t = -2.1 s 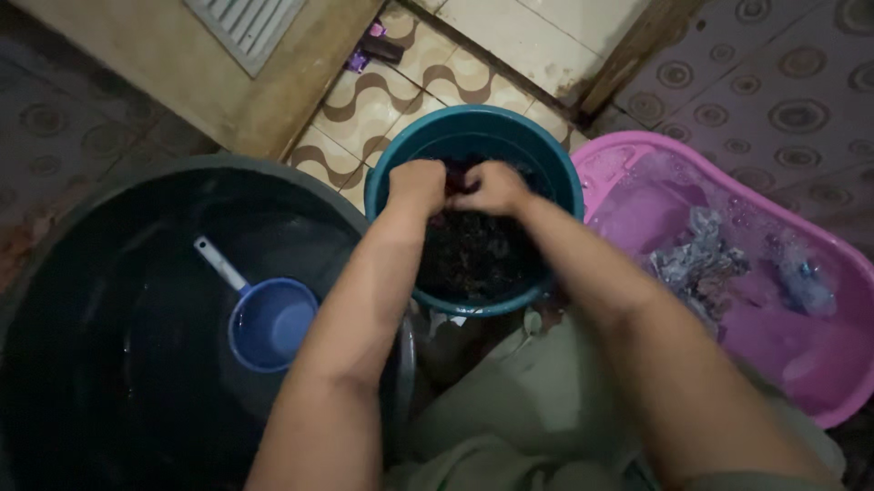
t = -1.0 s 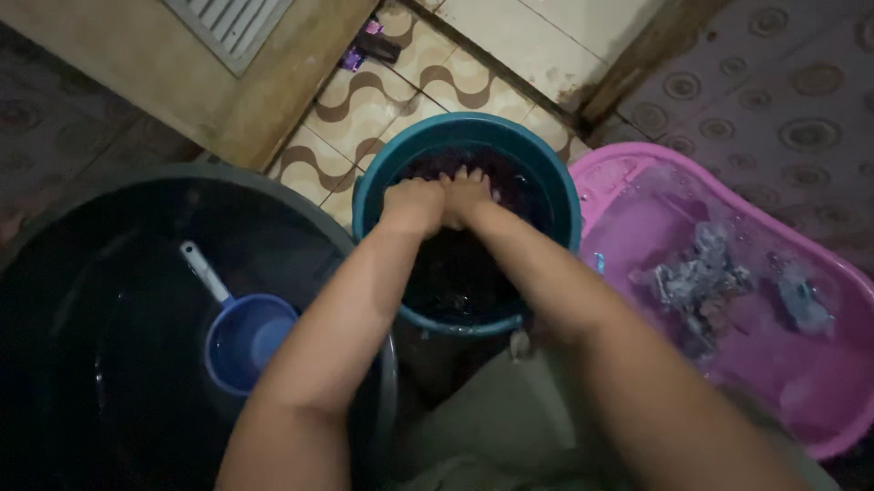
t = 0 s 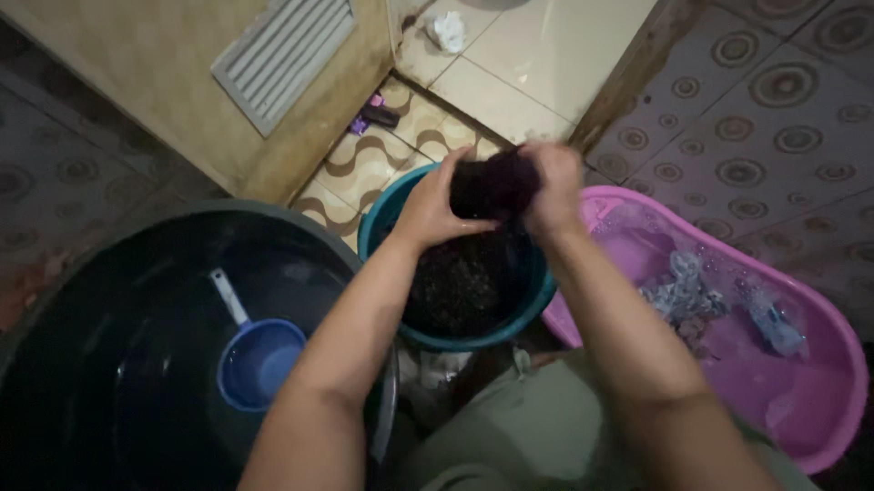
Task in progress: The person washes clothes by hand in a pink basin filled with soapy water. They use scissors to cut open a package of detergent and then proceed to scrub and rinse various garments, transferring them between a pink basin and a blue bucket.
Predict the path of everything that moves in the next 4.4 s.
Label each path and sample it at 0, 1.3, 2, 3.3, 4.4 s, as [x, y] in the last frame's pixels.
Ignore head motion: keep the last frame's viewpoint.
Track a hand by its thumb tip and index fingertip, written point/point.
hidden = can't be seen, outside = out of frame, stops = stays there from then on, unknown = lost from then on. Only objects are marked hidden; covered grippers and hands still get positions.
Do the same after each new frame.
left hand: [492, 230]/[471, 150] [494, 252]/[489, 171] [485, 202]/[467, 152] [498, 193]/[499, 175] [452, 174]/[485, 170]
right hand: [546, 143]/[532, 148] [537, 177]/[512, 166] [551, 166]/[530, 154] [525, 158]/[518, 160] [585, 164]/[551, 128]

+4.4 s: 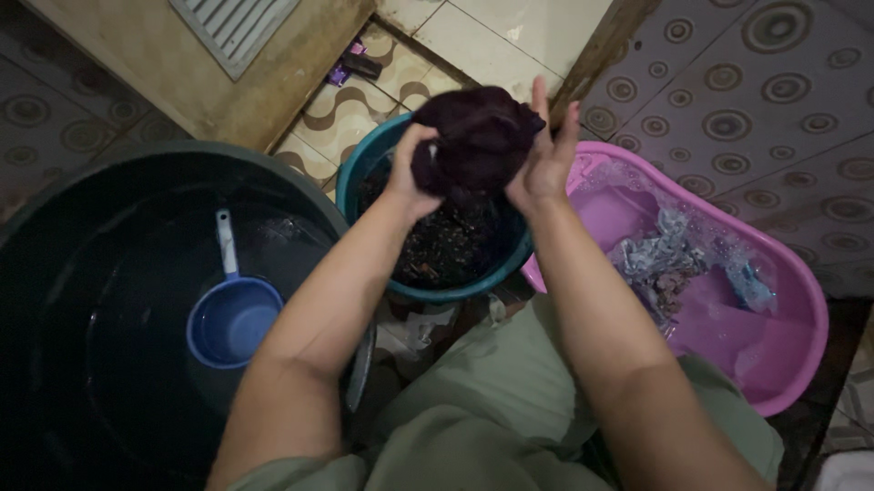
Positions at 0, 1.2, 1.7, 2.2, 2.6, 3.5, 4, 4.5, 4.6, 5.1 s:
dark purple garment: [474, 139] [572, 191] [620, 267] stops
small red garment: [416, 170] [416, 170] [416, 170] [415, 167] [418, 178] [465, 146] [449, 160] [448, 176] [459, 175] [648, 205]
left hand: [428, 127]/[462, 124] [589, 197]/[572, 156] [603, 228]/[618, 203] [402, 179]/[401, 167] [406, 192]/[392, 172] [429, 143]/[440, 114] [427, 129]/[420, 116] [449, 155]/[457, 164] [453, 156]/[462, 165] [626, 192]/[628, 170]
right hand: [562, 113]/[529, 79] [616, 155]/[619, 156] [678, 204]/[670, 201] [415, 171]/[415, 168] [411, 191]/[423, 173] [519, 130]/[511, 112] [488, 138]/[456, 132] [439, 154]/[445, 168] [442, 157]/[451, 170] [684, 184]/[693, 173]

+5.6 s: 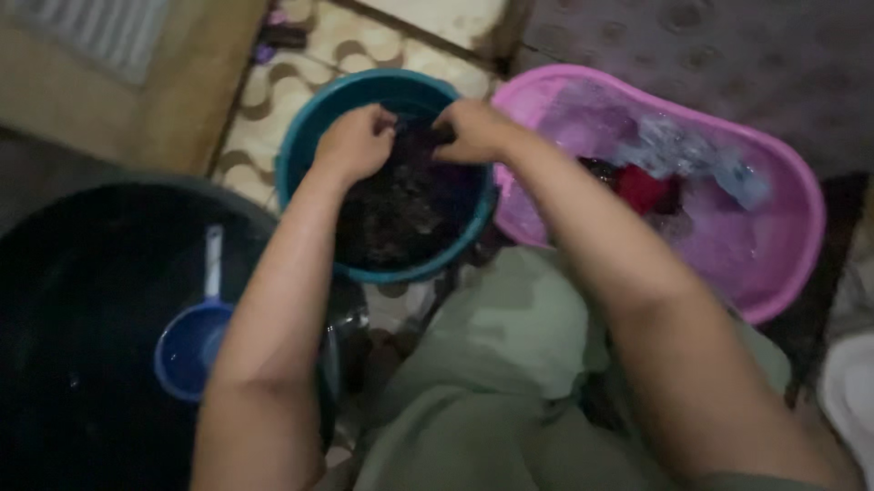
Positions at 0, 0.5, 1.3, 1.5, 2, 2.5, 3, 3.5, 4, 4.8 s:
dark patterned garment: [393, 215] [364, 215] [381, 152] [373, 192] [387, 189] [395, 203] [391, 198] [403, 214] [401, 220] [383, 245]
navy blue garment: hidden hidden hidden hidden hidden hidden hidden hidden [432, 159] [406, 133]
left hand: [394, 140]/[397, 126] [351, 159]/[339, 149] [387, 207]/[385, 161] [353, 194]/[358, 164] [357, 182]/[340, 153] [354, 177]/[341, 155] [352, 174]/[338, 148] [374, 190]/[361, 157] [397, 218]/[380, 143] [421, 158]/[409, 151]
right hand: [441, 164]/[436, 138] [382, 218]/[358, 167] [400, 134]/[390, 115] [400, 210]/[384, 179] [362, 203]/[359, 190] [387, 166]/[401, 125] [403, 151]/[414, 137] [451, 193]/[453, 179] [437, 176]/[429, 159] [399, 139]/[414, 130]

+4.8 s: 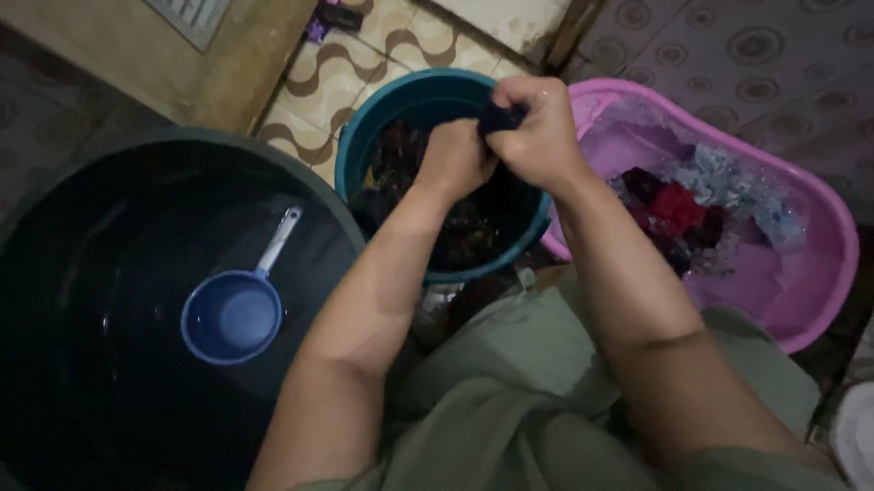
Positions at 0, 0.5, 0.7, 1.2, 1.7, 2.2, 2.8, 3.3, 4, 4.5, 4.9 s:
dark patterned garment: [457, 235] [439, 193] [438, 204] [446, 190] [434, 191] [427, 197] [455, 182] [552, 120] [461, 157] [529, 125] [506, 119]
navy blue garment: [501, 125] [529, 145] stops
left hand: [498, 153]/[487, 144] [400, 158]/[401, 142] [412, 139]/[410, 130] [400, 98]/[397, 112] [415, 153]/[426, 128] [411, 132]/[408, 120] [458, 126]/[419, 73] [522, 174]/[510, 107] [469, 134]/[456, 77] [522, 169]/[466, 37] [524, 167]/[488, 77]
right hand: [494, 130]/[513, 124] [468, 173]/[463, 160] [457, 173]/[454, 155] [406, 218]/[393, 195] [438, 189]/[420, 170] [412, 190]/[417, 131] [458, 125]/[464, 117] [599, 29]/[614, 3] [440, 127]/[459, 78] [554, 92]/[546, 80] [546, 26]/[535, 31]

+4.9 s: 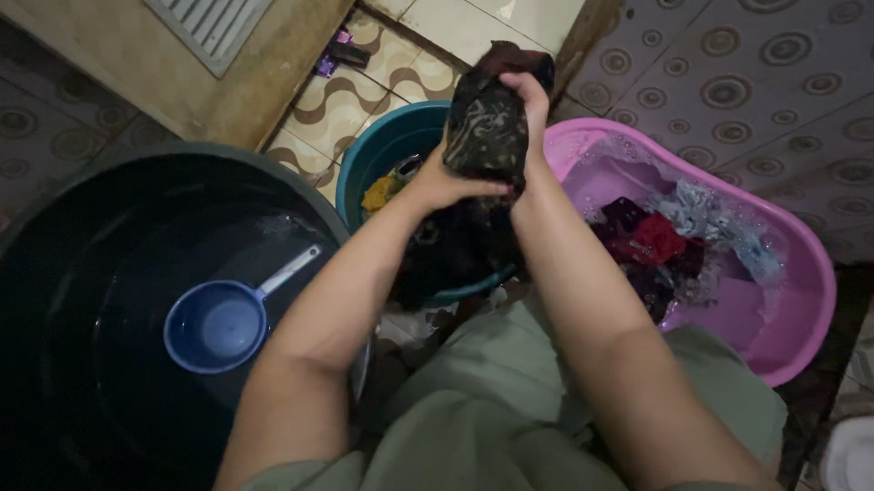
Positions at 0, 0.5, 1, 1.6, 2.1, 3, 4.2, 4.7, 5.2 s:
dark patterned garment: [485, 147] [454, 172] [468, 193] [466, 196] [473, 166] [578, 69] [640, 271] stops
grey garment: hidden hidden hidden hidden hidden [413, 241] [413, 241] [381, 214] [433, 170]
left hand: [502, 192]/[470, 112] [441, 137]/[443, 116] [469, 157]/[472, 133] [493, 196]/[487, 166] [478, 142]/[451, 104] outside [398, 151]/[401, 138] [396, 155]/[396, 154] [459, 183]/[436, 105]
right hand: [523, 69]/[513, 74] [485, 167]/[490, 135] [485, 153]/[494, 61] [446, 150]/[458, 145] [461, 123]/[515, 80] [600, 55]/[636, 20] [404, 198]/[396, 185] [408, 228]/[395, 191] [458, 130]/[454, 103]

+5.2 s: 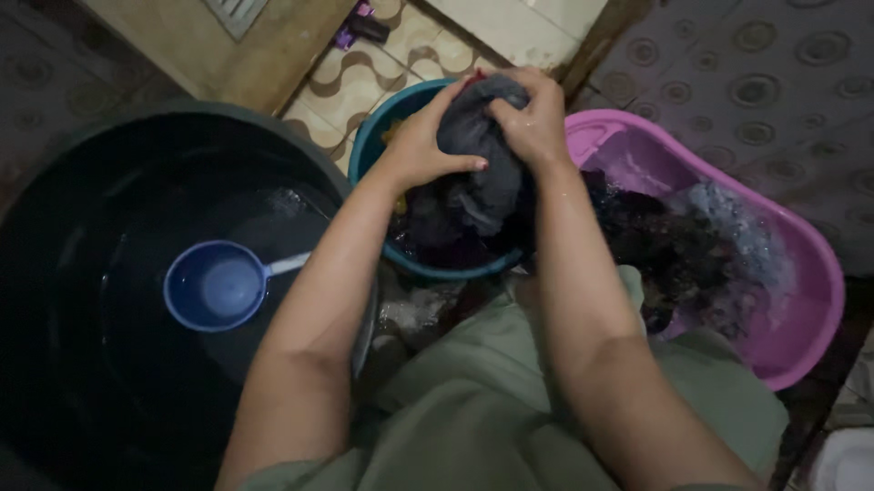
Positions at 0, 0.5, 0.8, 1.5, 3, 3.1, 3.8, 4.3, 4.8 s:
grey garment: [481, 150] [503, 159] [550, 141] [437, 157] [532, 135] [508, 146] [510, 145] [483, 162] [497, 186]
left hand: [485, 165]/[467, 80] [495, 180]/[499, 116] [515, 188]/[507, 86] [415, 86]/[418, 84] [498, 156]/[491, 115] [481, 150]/[472, 104] [479, 145]/[466, 66] [499, 156]/[507, 129] [492, 189]/[509, 177]
right hand: [488, 109]/[486, 79] [516, 115]/[520, 102] [585, 77]/[574, 74] [448, 185]/[466, 91] [615, 67]/[594, 63] [554, 118]/[566, 109] [524, 140]/[513, 99] [514, 114]/[508, 102] [545, 123]/[488, 41]

